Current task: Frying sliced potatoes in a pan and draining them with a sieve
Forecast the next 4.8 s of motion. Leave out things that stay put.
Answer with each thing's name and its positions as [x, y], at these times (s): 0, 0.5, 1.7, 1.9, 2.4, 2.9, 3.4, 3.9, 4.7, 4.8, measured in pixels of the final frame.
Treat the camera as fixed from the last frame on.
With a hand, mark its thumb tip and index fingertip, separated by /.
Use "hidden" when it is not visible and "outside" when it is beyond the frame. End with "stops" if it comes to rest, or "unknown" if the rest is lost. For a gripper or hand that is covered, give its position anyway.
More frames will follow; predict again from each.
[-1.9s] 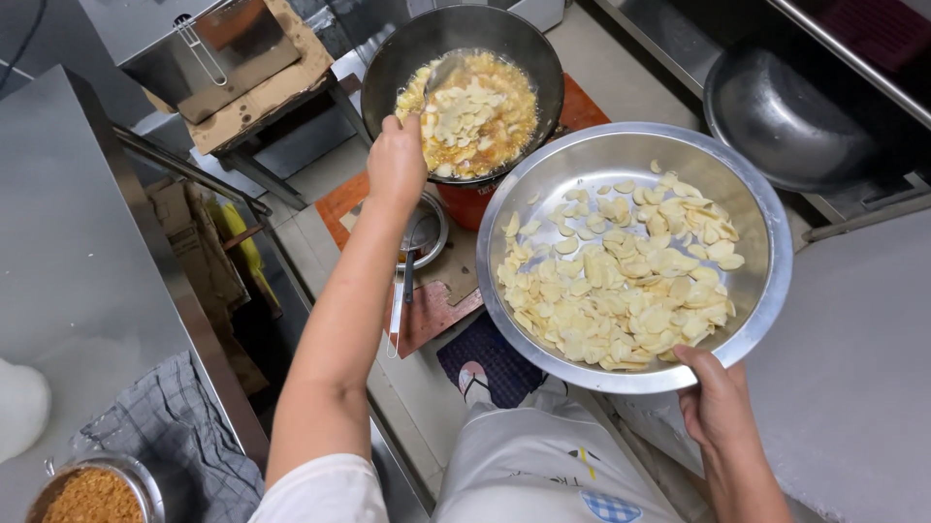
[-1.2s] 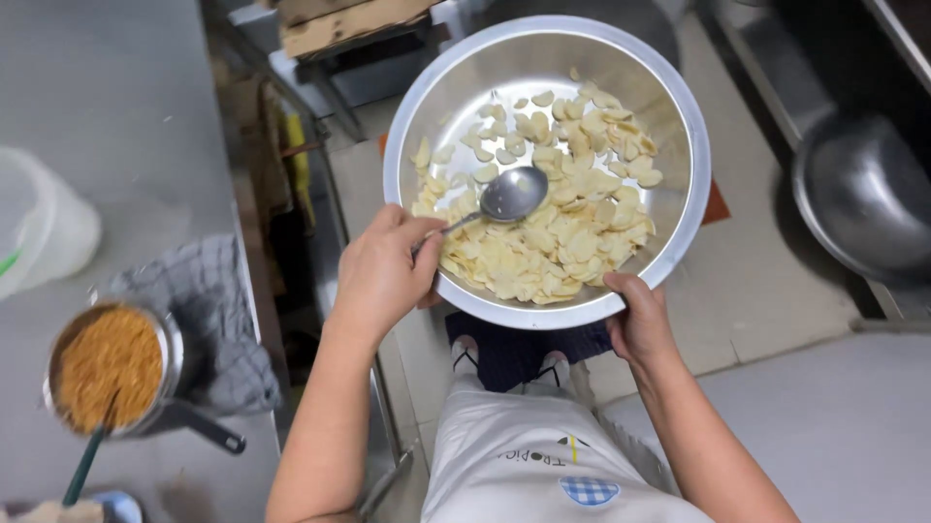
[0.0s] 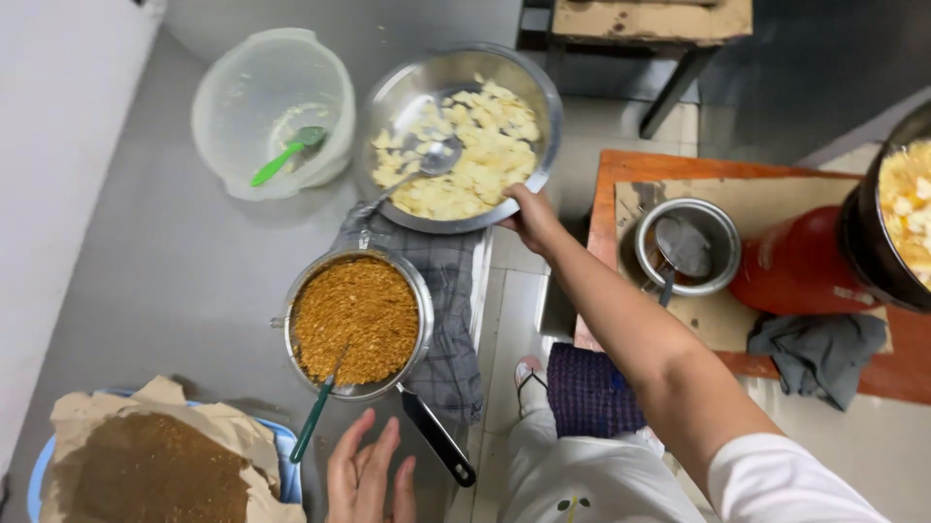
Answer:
wide steel bowl of pale slices: [458, 138] [420, 132] stops
small metal mesh skimmer: [676, 251] [676, 251] [690, 230] [723, 254] [724, 243] [724, 258] [681, 237] [731, 266] [732, 258] [697, 243]
dark gray slotted spatula: [673, 267] [673, 267] [719, 280] [727, 287] [734, 283] [737, 290] [718, 276] [725, 291] [732, 283] [729, 276]
left hand: [405, 460]/[393, 423] [559, 431]/[564, 397] [646, 312]/[645, 304] [666, 328]/[665, 307] [668, 316]/[671, 298] [660, 329]/[666, 311] [634, 316]/[637, 298] [664, 348]/[672, 324] [662, 341]/[667, 317] [647, 327]/[648, 303]
right hand: [504, 194]/[501, 170] [537, 272]/[539, 262] [720, 327]/[716, 324] [721, 323]/[720, 319] [733, 326]/[733, 320] [738, 332]/[738, 325] [739, 330]/[720, 327] [738, 337]/[713, 327] [745, 338]/[722, 327] [748, 339]/[720, 328]

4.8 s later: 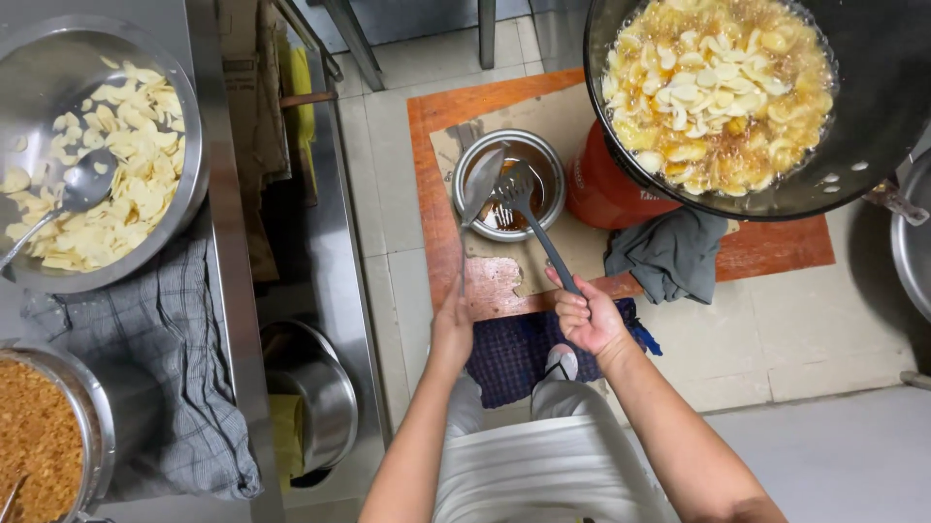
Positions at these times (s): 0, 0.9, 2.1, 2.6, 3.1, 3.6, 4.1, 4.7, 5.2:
small metal mesh skimmer: [479, 190] [481, 180] [585, 213] stops
dark gray slotted spatula: [529, 215] [550, 213] [571, 108] [746, 131] [757, 95] [759, 83] [785, 20] [728, 165] [776, 66]
left hand: [461, 299]/[460, 271] [466, 284]/[464, 264] [547, 312]/[554, 284] [616, 222]/[644, 200] [629, 179]/[659, 158] [628, 180]/[660, 147] [660, 106]/[679, 98] [571, 194]/[588, 210] [613, 146]/[670, 113]
right hand: [574, 276]/[547, 271] [582, 280]/[564, 277] [675, 404]/[697, 354] [722, 439]/[757, 420] [688, 463]/[714, 448] [671, 475]/[691, 464] [668, 472]/[682, 462] [668, 476]/[680, 467] [675, 490]/[686, 482]

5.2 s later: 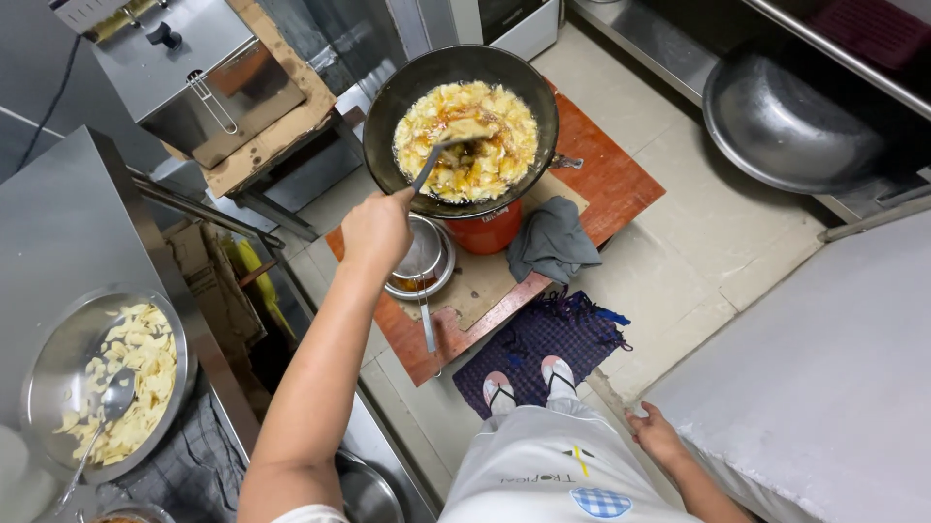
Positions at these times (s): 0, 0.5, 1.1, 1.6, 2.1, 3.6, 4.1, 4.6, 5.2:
dark gray slotted spatula: [439, 148] [452, 153] [406, 202] [430, 151] [436, 177] [402, 189] [404, 193] [407, 193] [438, 192]
left hand: [389, 219]/[413, 189] [411, 222]/[428, 201] [346, 252]/[370, 258] [388, 225]/[405, 194] [398, 246]/[413, 225] [388, 295]/[390, 269] [394, 295]/[393, 273] [398, 294]/[396, 273] [406, 273]/[416, 253]
right hand: [626, 409]/[641, 402] [629, 412]/[644, 403] [622, 408]/[634, 399] [621, 410]/[633, 404] [615, 398]/[627, 392] [509, 216]/[505, 206] [508, 214]/[503, 206] [507, 211]/[502, 204] [517, 237]/[522, 240]

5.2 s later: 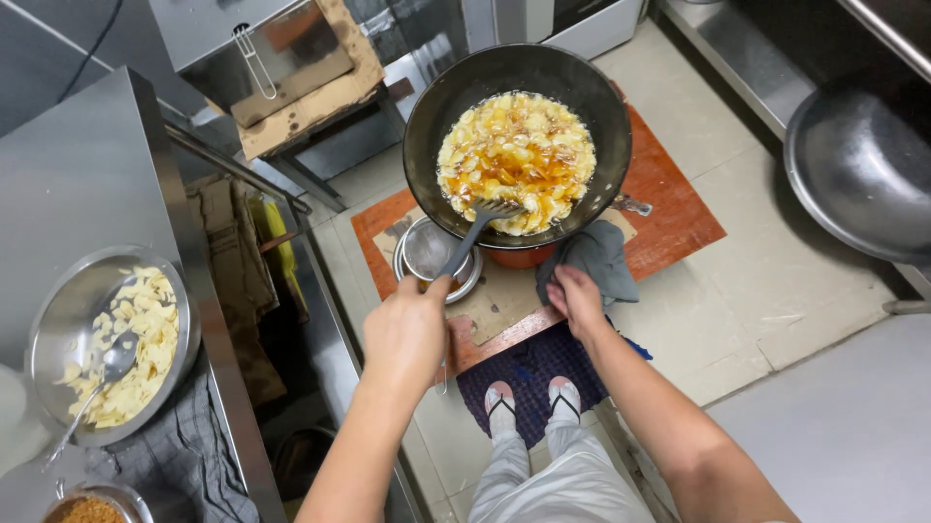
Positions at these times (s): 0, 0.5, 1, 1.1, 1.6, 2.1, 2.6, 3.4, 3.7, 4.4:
dark gray slotted spatula: [482, 221] [498, 207] [505, 198] [498, 186] [482, 184] [478, 195] [449, 212] [509, 178] [461, 210] [480, 211]
left hand: [431, 307]/[445, 285] [456, 278]/[465, 263] [465, 269]/[472, 256] [459, 249]/[463, 244] [448, 252]/[453, 248] [452, 263]/[457, 260] [382, 280]/[410, 268] [443, 247]/[467, 227] [394, 270]/[420, 252] [418, 276]/[442, 257]
right hand: [557, 267]/[561, 268] [628, 418]/[627, 412] [633, 464]/[641, 456] [627, 469]/[634, 457] [625, 475]/[629, 467] [620, 474]/[623, 468] [619, 476]/[624, 469] [623, 486]/[626, 478] stops

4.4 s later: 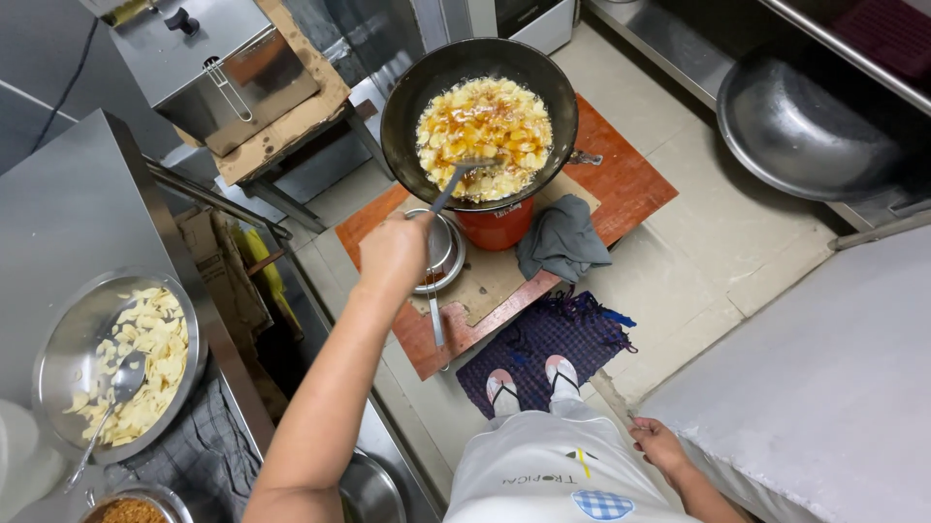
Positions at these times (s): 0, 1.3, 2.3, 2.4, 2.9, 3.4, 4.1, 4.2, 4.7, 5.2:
dark gray slotted spatula: [460, 171] [448, 155] [478, 170] [484, 170] [468, 147] [446, 166] [428, 105] [446, 152] [431, 135] [424, 166]
left hand: [413, 237]/[432, 218] [424, 221]/[428, 221] [429, 239]/[449, 214] [447, 231]/[453, 215] [445, 216]/[447, 202] [430, 238]/[431, 221] [417, 239]/[418, 216] [423, 240]/[427, 224] [414, 246]/[414, 226] [401, 251]/[404, 237]
right hand: [628, 425]/[630, 420] [615, 411]/[617, 405] [616, 417]/[618, 412] [615, 416]/[617, 411] [620, 421]/[623, 415] [618, 418]/[619, 414] [608, 407]/[611, 401] [606, 406]/[609, 400] [610, 405]/[611, 398] [600, 403]/[602, 397]

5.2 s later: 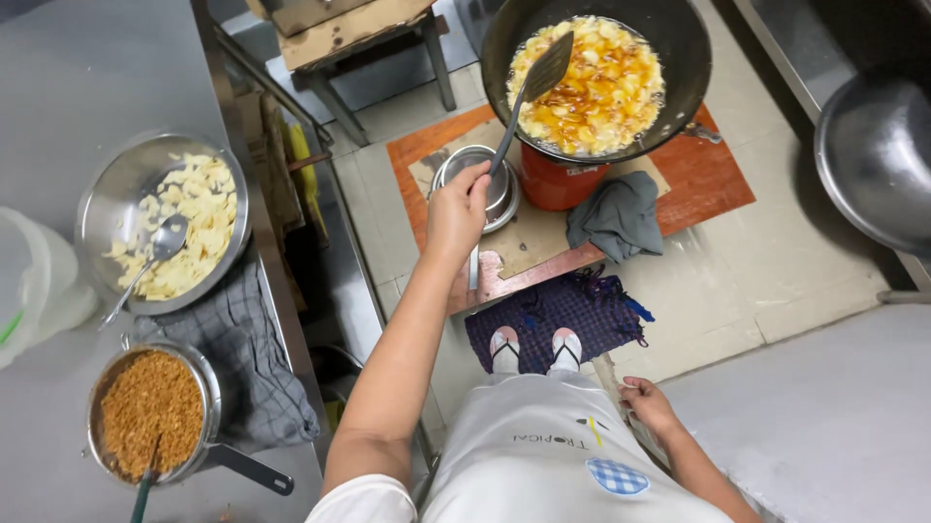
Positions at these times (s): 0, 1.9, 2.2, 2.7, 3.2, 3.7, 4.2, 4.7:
dark gray slotted spatula: [527, 93] [484, 202] stops
large sieve with black handle: [148, 414] [148, 414] [148, 414] outside outside outside outside outside
utensil with dark green handle: [145, 482] [145, 482] [145, 482] [145, 482] [122, 496] outside outside outside
golden fried crumbs: [150, 414] [150, 414] [150, 414] [150, 414] outside outside outside outside
left hand: [485, 179]/[491, 164] [463, 318]/[460, 319] [439, 432]/[429, 424] outside outside/[120, 509] outside outside outside
right hand: [619, 384]/[621, 379] [629, 390]/[629, 371] [533, 351]/[532, 340] [251, 462]/[253, 462] [215, 478]/[217, 477] outside outside outside

